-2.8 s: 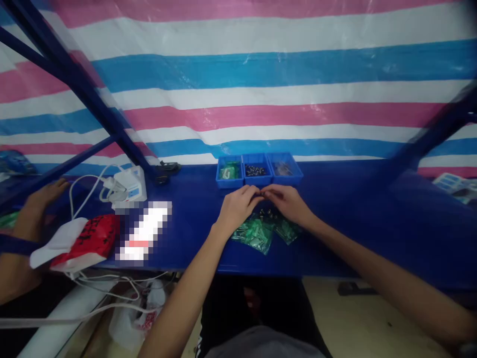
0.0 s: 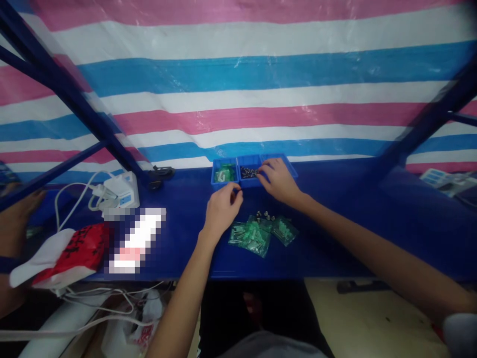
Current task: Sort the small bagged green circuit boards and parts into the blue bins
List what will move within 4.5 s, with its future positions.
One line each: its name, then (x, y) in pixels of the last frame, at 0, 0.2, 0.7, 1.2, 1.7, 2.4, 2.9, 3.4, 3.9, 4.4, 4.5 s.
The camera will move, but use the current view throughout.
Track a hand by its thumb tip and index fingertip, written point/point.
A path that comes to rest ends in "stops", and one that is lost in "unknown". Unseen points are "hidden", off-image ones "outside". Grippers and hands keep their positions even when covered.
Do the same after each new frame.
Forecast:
small black component: hidden hidden hidden hidden (264, 210) (264, 198) (260, 201) stops
left hand: (240, 193)/(241, 191) (180, 208)/(175, 202) (160, 225)/(137, 216) (209, 209)/(203, 197) (237, 210)/(240, 207) (255, 183)/(257, 181) (261, 206)/(257, 205) (257, 206)/(256, 203) (258, 205)/(254, 205) (260, 204)/(259, 200) (260, 203)/(260, 199)
right hand: (259, 175)/(257, 173) (269, 188)/(263, 188) (271, 191)/(266, 191) (264, 209)/(262, 211) (266, 210)/(265, 214) (270, 196)/(262, 199) (261, 200)/(261, 200) (261, 200)/(260, 196) (260, 202)/(258, 203) (262, 199)/(260, 207) (261, 203)/(259, 208)

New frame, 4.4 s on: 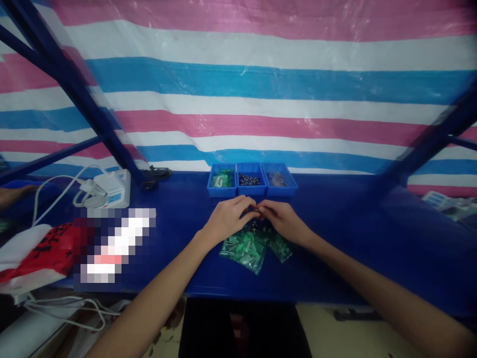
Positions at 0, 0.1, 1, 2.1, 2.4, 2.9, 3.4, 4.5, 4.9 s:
small black component: hidden hidden hidden (253, 221) (254, 214) (253, 209) (253, 206) (254, 204) (252, 208)
left hand: (257, 213)/(256, 209) (257, 212)/(257, 208) (257, 215)/(252, 213) (244, 210)/(246, 209) (247, 214)/(247, 213) (252, 214)/(248, 212) (249, 207)/(250, 208) (252, 208)/(251, 202) (252, 206)/(247, 210)
right hand: (259, 208)/(257, 217) (258, 212)/(256, 218) (258, 209)/(258, 215) (255, 223)/(253, 226) (258, 215)/(255, 218) (256, 208)/(253, 210) (255, 210)/(254, 213) (255, 204)/(256, 213) (252, 211)/(253, 214)

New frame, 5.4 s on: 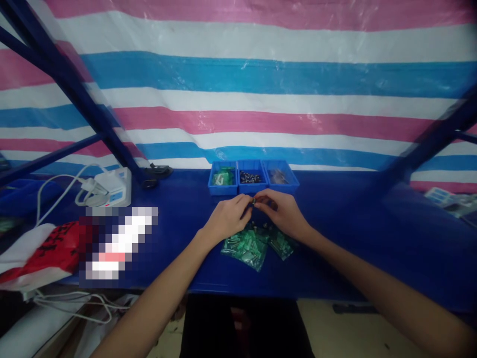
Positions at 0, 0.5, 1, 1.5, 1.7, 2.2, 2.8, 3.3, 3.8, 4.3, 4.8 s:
small black component: (253, 202) (255, 201) (254, 204) (255, 178) hidden hidden hidden hidden hidden hidden hidden
small black component: hidden hidden hidden hidden hidden hidden (254, 219) (254, 208) stops
left hand: (251, 209)/(252, 205) (252, 205)/(254, 200) (253, 206)/(250, 207) (242, 201)/(249, 192) (241, 201)/(246, 196) (242, 204)/(247, 202) (244, 207)/(248, 206) (252, 212)/(251, 208) (252, 210)/(250, 211) (252, 208)/(255, 205) (253, 207)/(250, 211)
right hand: (256, 204)/(254, 202) (256, 202)/(256, 208) (256, 206)/(252, 204) (258, 179)/(255, 179) (260, 181)/(254, 177) (261, 226)/(251, 226) (258, 219)/(255, 224) (255, 211)/(254, 211) (257, 207)/(254, 209) (255, 206)/(257, 213) (257, 204)/(253, 210)

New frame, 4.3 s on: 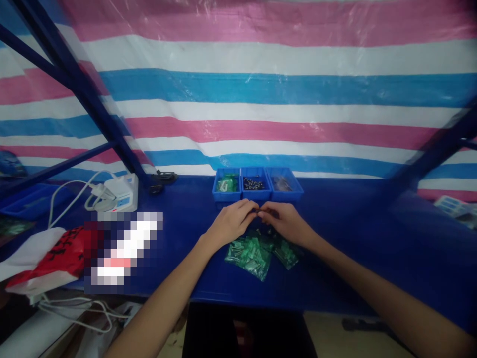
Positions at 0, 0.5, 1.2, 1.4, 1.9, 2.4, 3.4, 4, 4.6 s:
small black component: (259, 211) (258, 211) (258, 209) (258, 210) (259, 180) hidden hidden hidden hidden
small black component: hidden hidden hidden hidden hidden (260, 220) (259, 212) stops
left hand: (256, 213)/(260, 211) (258, 212)/(255, 216) (257, 212)/(260, 211) (257, 213)/(257, 214) (252, 211)/(255, 206) (259, 234)/(254, 230) (260, 216)/(256, 215) (256, 211)/(261, 208) (261, 213)/(259, 216)
right hand: (259, 212)/(261, 218) (261, 210)/(258, 216) (260, 209)/(264, 221) (259, 210)/(260, 217) (263, 184)/(259, 179) (265, 219)/(261, 224) (263, 211)/(259, 215) (261, 214)/(262, 221) (263, 209)/(259, 210)

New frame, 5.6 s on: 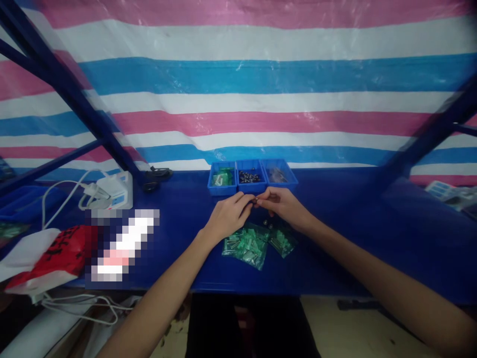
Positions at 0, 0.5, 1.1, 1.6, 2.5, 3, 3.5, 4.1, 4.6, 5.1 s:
bagged green circuit board: (253, 250) (253, 250) (253, 250) (253, 250) (253, 250) (253, 250) (253, 250) (253, 250) (253, 250) (251, 231)
small black component: (256, 200) (254, 172) hidden hidden hidden hidden hidden hidden hidden hidden
small black component: hidden hidden (263, 217) (253, 207) (253, 205) (253, 203) (253, 205) (255, 190) hidden hidden
left hand: (251, 206)/(256, 197) (245, 202)/(249, 196) (245, 203)/(249, 201) (253, 212)/(250, 210) (252, 210)/(251, 206) (252, 205)/(252, 206) (252, 210)/(251, 211) (251, 206)/(251, 202) (256, 243)/(251, 223) (251, 227)/(245, 216)
right hand: (256, 202)/(263, 204) (256, 171)/(254, 169) (267, 220)/(267, 225) (257, 208)/(256, 209) (255, 204)/(255, 209) (256, 206)/(255, 211) (253, 208)/(258, 212) (257, 189)/(255, 191) (260, 205)/(258, 208) (254, 209)/(255, 215)

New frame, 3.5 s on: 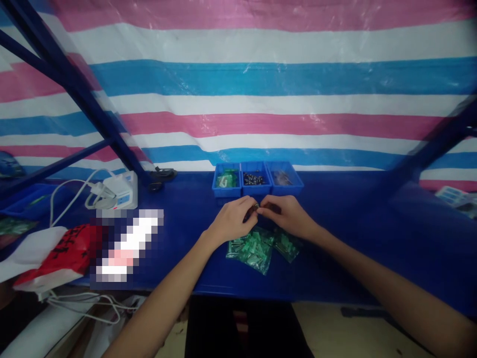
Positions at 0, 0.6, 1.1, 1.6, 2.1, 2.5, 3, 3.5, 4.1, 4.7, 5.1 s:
bagged green circuit board: (258, 255) (258, 255) (258, 255) (256, 234) (259, 203) (260, 204) (255, 202) (259, 200) (260, 200) (231, 165) (229, 177)
small black component: (258, 208) (260, 193) hidden hidden hidden hidden hidden hidden hidden hidden hidden
left hand: (256, 212)/(256, 214) (256, 209)/(256, 204) (260, 246)/(255, 226) (256, 230)/(250, 218) (256, 219)/(254, 196) (254, 210)/(260, 199) (256, 206)/(250, 199) (253, 204)/(254, 199) (259, 212)/(261, 198) (229, 173)/(225, 154) (223, 177)/(225, 170)
right hand: (258, 210)/(263, 214) (262, 191)/(260, 193) (265, 208)/(263, 211) (259, 211)/(260, 218) (266, 198)/(265, 200) (262, 198)/(262, 198) (261, 200)/(261, 204) (269, 194)/(262, 194) (260, 204)/(264, 209) (263, 202)/(259, 191) (264, 203)/(259, 196)

